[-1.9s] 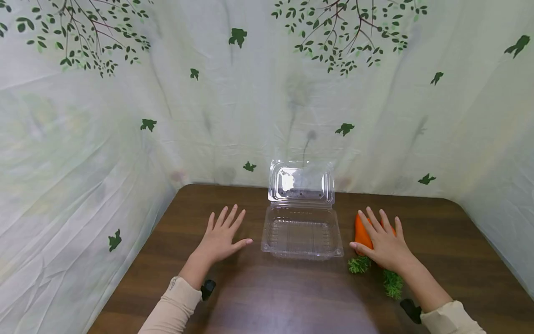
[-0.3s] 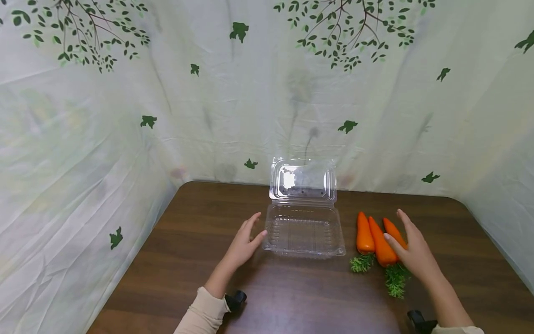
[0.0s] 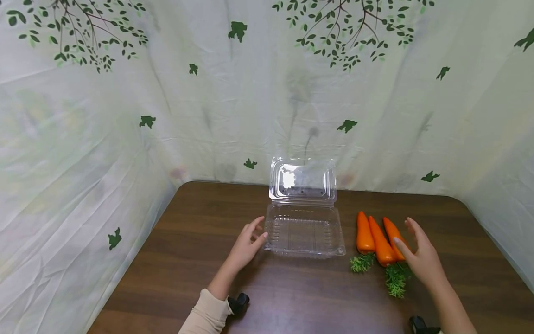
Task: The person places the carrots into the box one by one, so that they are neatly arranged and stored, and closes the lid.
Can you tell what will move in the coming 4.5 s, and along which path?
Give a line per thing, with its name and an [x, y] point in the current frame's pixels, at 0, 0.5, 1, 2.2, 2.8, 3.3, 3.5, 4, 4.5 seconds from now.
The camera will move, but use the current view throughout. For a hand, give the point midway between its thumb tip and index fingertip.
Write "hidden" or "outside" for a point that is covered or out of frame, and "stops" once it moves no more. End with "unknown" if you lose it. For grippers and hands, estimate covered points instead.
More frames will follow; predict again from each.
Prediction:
orange carrot with green leaves: [395, 238] [395, 238] [397, 240] [401, 229] [387, 217] [362, 211] [350, 208] [323, 211] [307, 214]
right hand: [393, 227] [398, 236] [396, 243] [402, 235] [391, 225] [370, 214] [359, 210] [331, 209] [313, 210]

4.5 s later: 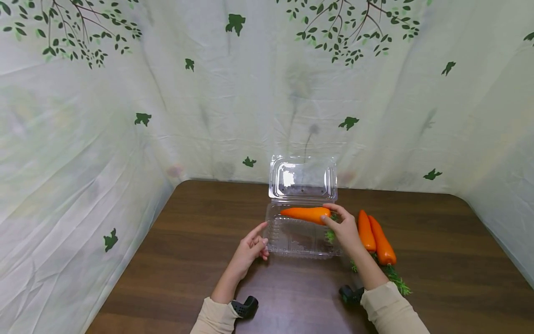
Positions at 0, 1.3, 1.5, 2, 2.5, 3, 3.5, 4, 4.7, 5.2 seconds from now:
right hand: [314, 210] [304, 211] [305, 211] [307, 211] [308, 211] [308, 210] [309, 205] [319, 202] [349, 210] [370, 220]

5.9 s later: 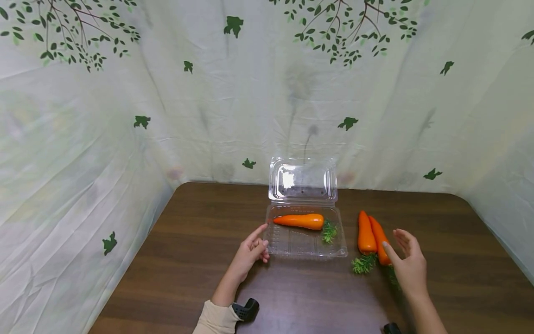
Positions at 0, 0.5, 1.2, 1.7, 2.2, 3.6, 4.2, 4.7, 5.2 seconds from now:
orange carrot with green leaves: [380, 241] [384, 240] [383, 240] [387, 238] [389, 233] [357, 211] [335, 206] [319, 206] [308, 210]
right hand: [382, 236] [383, 246] [380, 248] [386, 246] [389, 242] [362, 219] [341, 212] [326, 209] [318, 209]

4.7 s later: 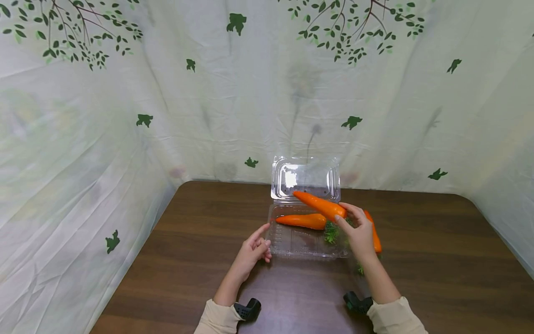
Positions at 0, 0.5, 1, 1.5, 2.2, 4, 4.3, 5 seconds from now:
orange carrot with green leaves: [322, 206] [311, 210] [305, 213] [302, 221] [301, 226] [304, 232] stops
right hand: [329, 209] [321, 209] [316, 211] [311, 216] [309, 219] [323, 206] [330, 205] [355, 214]

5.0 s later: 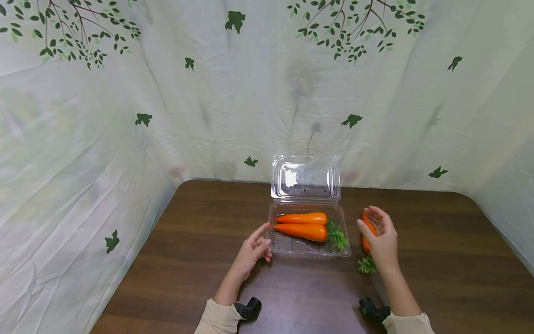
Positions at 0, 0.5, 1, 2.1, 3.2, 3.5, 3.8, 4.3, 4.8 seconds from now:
orange carrot with green leaves: [368, 230] [368, 230] [368, 230] [363, 232] [370, 223] [369, 221] [364, 218] [349, 209] [329, 205]
right hand: [356, 213] [364, 224] [368, 231] [363, 239] [372, 229] [372, 227] [368, 223] [355, 213] [336, 209]

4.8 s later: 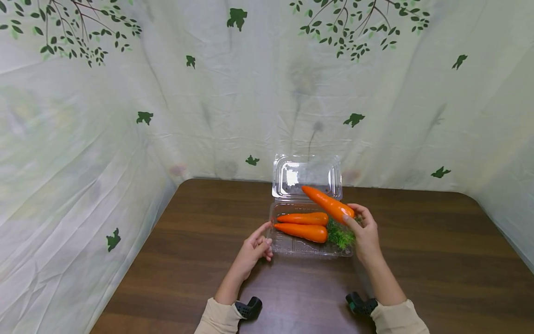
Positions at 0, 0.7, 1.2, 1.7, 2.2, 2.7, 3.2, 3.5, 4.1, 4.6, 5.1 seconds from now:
orange carrot with green leaves: [330, 205] [312, 211] [306, 219] [302, 228] [303, 231] [304, 238] stops
left hand: [263, 231] [264, 232] [264, 231] [263, 231] [264, 231] [264, 231] [264, 231] [264, 231] [264, 231] [258, 224] [255, 204]
right hand: [337, 209] [319, 211] [313, 216] [309, 222] [310, 226] [308, 226] [321, 213] [329, 210] [339, 208] [345, 203] [341, 192]

